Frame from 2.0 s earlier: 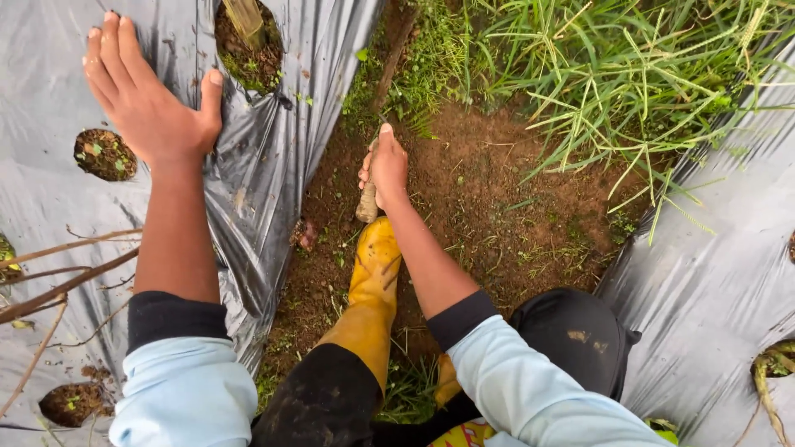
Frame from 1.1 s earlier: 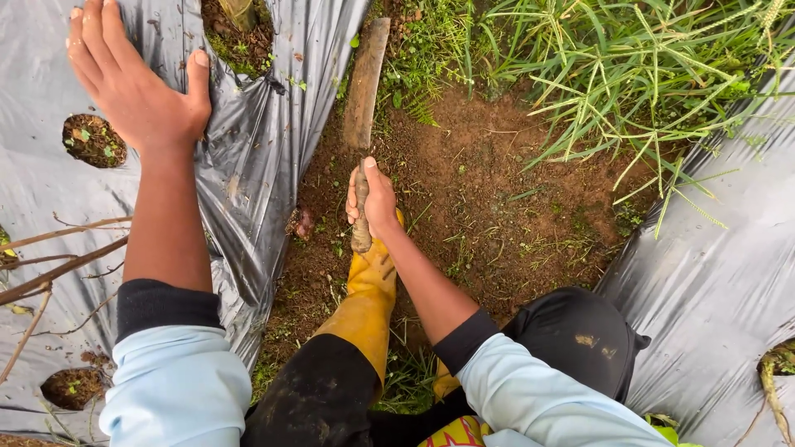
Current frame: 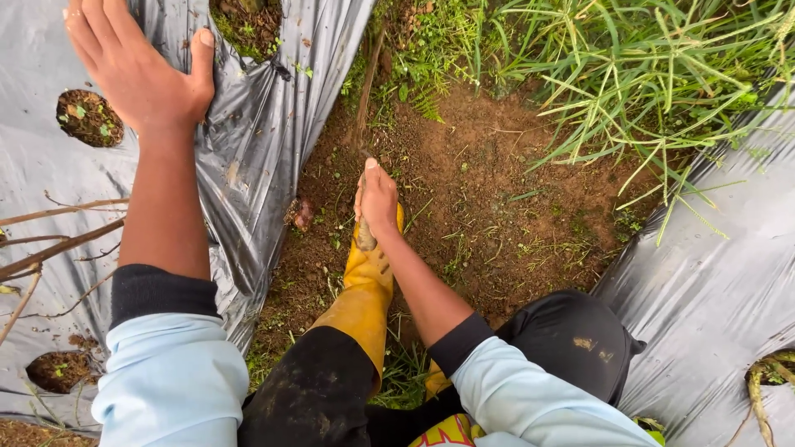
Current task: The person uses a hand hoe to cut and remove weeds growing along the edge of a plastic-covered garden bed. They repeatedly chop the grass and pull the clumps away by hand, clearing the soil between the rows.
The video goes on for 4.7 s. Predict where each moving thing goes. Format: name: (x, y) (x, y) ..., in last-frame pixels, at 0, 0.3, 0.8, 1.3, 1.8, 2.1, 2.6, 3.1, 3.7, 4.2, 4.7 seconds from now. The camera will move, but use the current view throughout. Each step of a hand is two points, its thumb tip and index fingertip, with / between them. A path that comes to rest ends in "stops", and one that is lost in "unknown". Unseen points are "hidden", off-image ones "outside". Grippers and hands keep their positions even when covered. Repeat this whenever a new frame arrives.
long-bladed hand hoe with wooden handle: (361, 128) (360, 122) (359, 126) (358, 124) (357, 117) (355, 118) (347, 126) (349, 127) (345, 130) (354, 139) (350, 125)
right hand: (373, 169)/(359, 187) (371, 155)/(358, 178) (371, 160)/(357, 182) (369, 158)/(355, 181) (367, 150)/(352, 176) (366, 153)/(350, 177) (354, 159)/(335, 183) (358, 158)/(339, 181) (355, 161)/(337, 185) (360, 165)/(338, 191) (359, 156)/(341, 176)

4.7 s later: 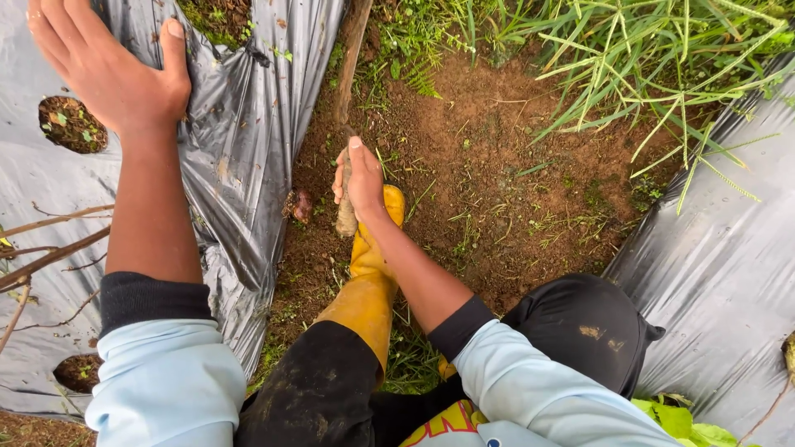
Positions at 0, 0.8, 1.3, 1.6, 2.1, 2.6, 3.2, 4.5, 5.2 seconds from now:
long-bladed hand hoe with wooden handle: (342, 109) (372, 90) (374, 63) (368, 95) (365, 81) (361, 84) (370, 77) (400, 69) (390, 52)
right hand: (354, 141)/(337, 163) (385, 123)/(377, 146) (385, 97)/(376, 117) (381, 136)/(367, 154) (380, 119)/(365, 143) (374, 118)/(358, 147) (383, 114)/(374, 136) (409, 95)/(400, 119) (399, 77)/(393, 94)

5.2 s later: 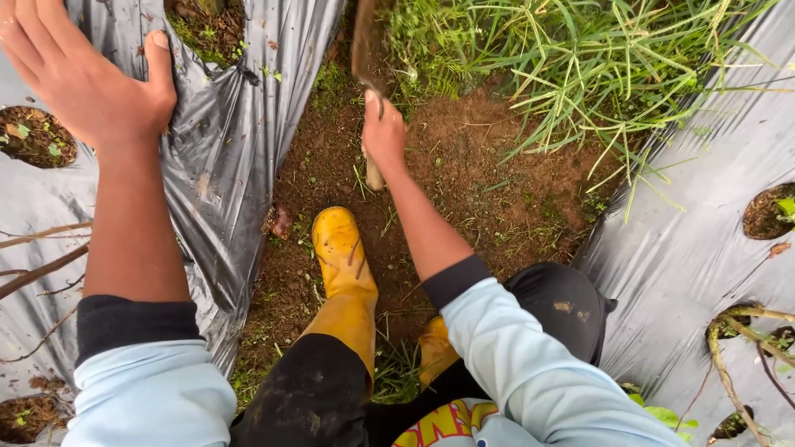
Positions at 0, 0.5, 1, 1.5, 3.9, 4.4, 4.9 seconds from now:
long-bladed hand hoe with wooden handle: (365, 72) (384, 84) (397, 106) (388, 132) (383, 173) (361, 186) (395, 143)
left hand: (154, 17)/outside (156, 20)/outside (152, 21)/outside (144, 19)/(64, 3) (125, 33)/(115, 54) unknown
right hand: (374, 95)/(367, 111) (394, 108)/(382, 124) (408, 130)/(403, 147) (396, 161)/(391, 173) (402, 194)/(398, 206) (383, 211)/(384, 222) (409, 171)/(411, 182)

